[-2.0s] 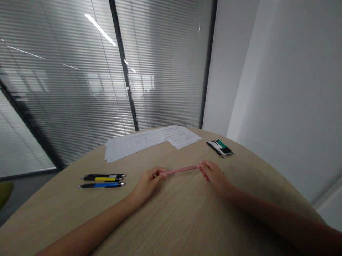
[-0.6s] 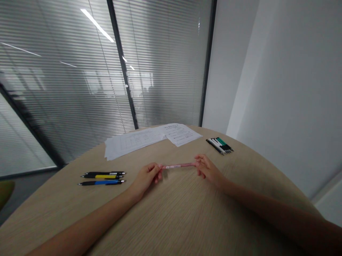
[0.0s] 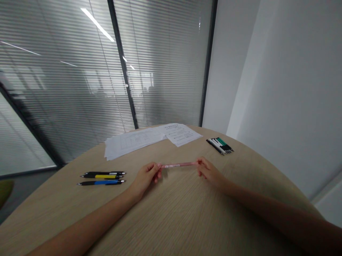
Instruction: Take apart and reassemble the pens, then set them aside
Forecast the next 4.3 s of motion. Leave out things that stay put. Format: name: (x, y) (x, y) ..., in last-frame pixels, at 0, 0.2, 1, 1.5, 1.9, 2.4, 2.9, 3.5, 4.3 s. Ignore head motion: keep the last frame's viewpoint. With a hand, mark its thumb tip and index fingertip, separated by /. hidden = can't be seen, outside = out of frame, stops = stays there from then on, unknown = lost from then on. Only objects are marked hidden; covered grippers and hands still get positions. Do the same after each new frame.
pink pen barrel: (178, 165) (178, 165) (177, 165) (174, 162) (173, 161) (172, 159) (171, 160) (175, 165) (175, 167)
pink pen tip cone: (197, 163) (197, 164) (197, 163) (199, 160) (202, 157) (204, 155) (203, 166) hidden hidden
pen ink refill: hidden hidden hidden (193, 160) (192, 158) (191, 155) (191, 156) (196, 165) (195, 169)
small metal pen spring: hidden hidden hidden hidden (196, 157) (196, 154) (195, 155) (199, 165) (199, 169)
right hand: (196, 164)/(196, 168) (197, 163)/(195, 168) (198, 162)/(198, 169) (198, 159)/(199, 162) (201, 157)/(201, 158) (203, 156)/(203, 159) (205, 167)/(204, 169) (198, 167)/(194, 167) (197, 170)/(193, 166)

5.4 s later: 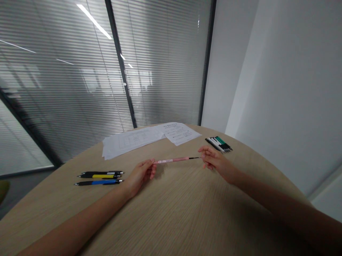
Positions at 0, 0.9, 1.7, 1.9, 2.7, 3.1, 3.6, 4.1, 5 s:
pink pen barrel: (171, 160) (168, 157) (169, 158) (169, 158) (171, 162) (170, 165) (155, 156) (159, 160) (175, 179)
pen ink refill: (191, 158) (187, 152) (188, 154) (188, 155) (191, 163) (190, 169) (190, 165) (197, 170) (198, 170)
small metal pen spring: (199, 157) (198, 165) (199, 167) (199, 168) hidden hidden hidden (201, 168) (201, 168)
left hand: (156, 161)/(156, 167) (153, 159)/(154, 163) (154, 159)/(154, 164) (154, 159)/(154, 164) (157, 161)/(157, 167) (155, 159)/(156, 166) (141, 152)/(140, 161) (144, 153)/(143, 161) (164, 163)/(160, 176)
right hand: (200, 156)/(199, 154) (199, 165)/(196, 166) (202, 168)/(198, 168) (202, 168)/(198, 168) (197, 163)/(194, 165) (196, 169)/(198, 173) (203, 172)/(204, 175) (204, 175)/(207, 179) (191, 190)/(189, 191)

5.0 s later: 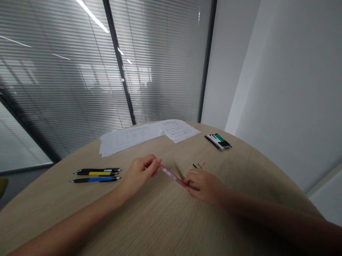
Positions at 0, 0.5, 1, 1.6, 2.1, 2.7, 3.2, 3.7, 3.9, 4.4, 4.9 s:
pink pen barrel: (173, 176) (177, 167) (173, 167) (166, 166) (166, 166) (170, 170) (168, 162) (170, 166) (170, 166) (171, 167) (172, 168)
pen ink refill: (194, 166) (194, 166) (194, 166) (192, 170) (191, 168) (188, 169) (184, 159) (186, 165) (185, 164) (185, 165) (186, 167)
small metal pen spring: (199, 166) (199, 166) (199, 166) (199, 166) (199, 166) (199, 166) (199, 166) (196, 165) (193, 162) (191, 165) (190, 166)
left hand: (161, 160)/(158, 173) (163, 172)/(163, 178) (164, 175)/(168, 172) (156, 168)/(158, 168) (156, 168)/(158, 167) (160, 172)/(163, 170) (158, 166)/(162, 164) (160, 168)/(164, 166) (160, 169)/(164, 167) (161, 171)/(165, 169) (162, 172)/(166, 169)
right hand: (189, 187)/(187, 188) (192, 165)/(192, 165) (197, 163)/(196, 164) (202, 170)/(203, 172) (201, 168)/(203, 171) (199, 168)/(199, 170) (202, 158)/(200, 160) (197, 165)/(198, 166) (196, 163)/(195, 165) (194, 166)/(194, 167) (195, 167)/(190, 165)

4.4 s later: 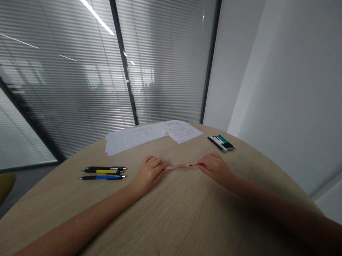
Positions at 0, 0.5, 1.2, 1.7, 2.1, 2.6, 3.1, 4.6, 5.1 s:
pink pen barrel: (175, 166) (176, 168) (174, 165) (173, 166) (174, 167) (175, 167) (176, 169) (180, 173) (179, 170)
pink pen tip cone: hidden hidden hidden (202, 164) (196, 165) (196, 165) (195, 168) stops
left hand: (166, 170)/(169, 168) (167, 171)/(170, 169) (164, 169)/(167, 167) (165, 169)/(167, 168) (165, 170)/(167, 168) (166, 171)/(168, 169) (167, 172)/(170, 171) stops
right hand: (198, 166)/(198, 167) (198, 167)/(194, 165) (205, 163)/(200, 160) (203, 165)/(201, 166) (195, 167)/(195, 166) (196, 167)/(194, 167) (195, 169)/(195, 166) (195, 168)/(197, 177) (194, 170)/(192, 169)

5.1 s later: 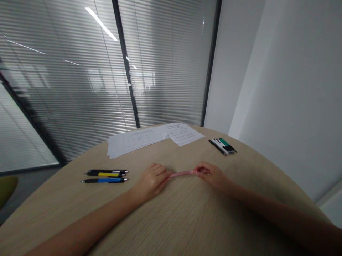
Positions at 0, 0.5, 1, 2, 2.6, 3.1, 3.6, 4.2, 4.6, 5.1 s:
pink pen barrel: (181, 174) (180, 174) (181, 175) (182, 176) (181, 176) (182, 176) (189, 191) (202, 166) (210, 165) (220, 167)
pink pen tip cone: (196, 172) (194, 172) (195, 174) (197, 175) (197, 175) (198, 176) (203, 180) (213, 186) (215, 190) (219, 193)
left hand: (170, 178)/(173, 175) (170, 178)/(174, 175) (170, 179)/(174, 176) (171, 179)/(174, 176) (171, 178)/(174, 176) (171, 178)/(173, 177) (185, 194)/(188, 192) (171, 180)/(171, 167) stops
right hand: (196, 173)/(193, 172) (195, 175)/(193, 173) (196, 174)/(194, 174) (196, 175)/(197, 179) (195, 176)/(195, 175) (198, 176)/(196, 178) (190, 197)/(189, 195) (199, 166)/(197, 166) (210, 163)/(209, 160) (219, 144)/(228, 164)

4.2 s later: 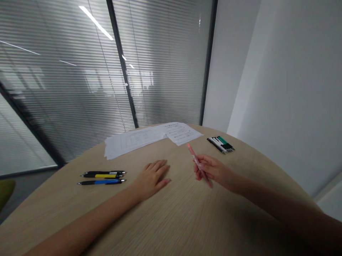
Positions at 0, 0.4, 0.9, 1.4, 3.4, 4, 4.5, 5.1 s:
pink pen barrel: (199, 165) (207, 164) (217, 165) (218, 165) (208, 156) (212, 157) (214, 151) (213, 146)
pink pen tip cone: (211, 185) (213, 189) (217, 192) (216, 191) hidden hidden hidden hidden
right hand: (196, 165)/(194, 166) (207, 162)/(206, 159) (216, 142)/(225, 162) (217, 142)/(225, 160) (208, 157)/(208, 159) (220, 163)/(223, 165) (219, 157)/(223, 160) (216, 151)/(222, 153)

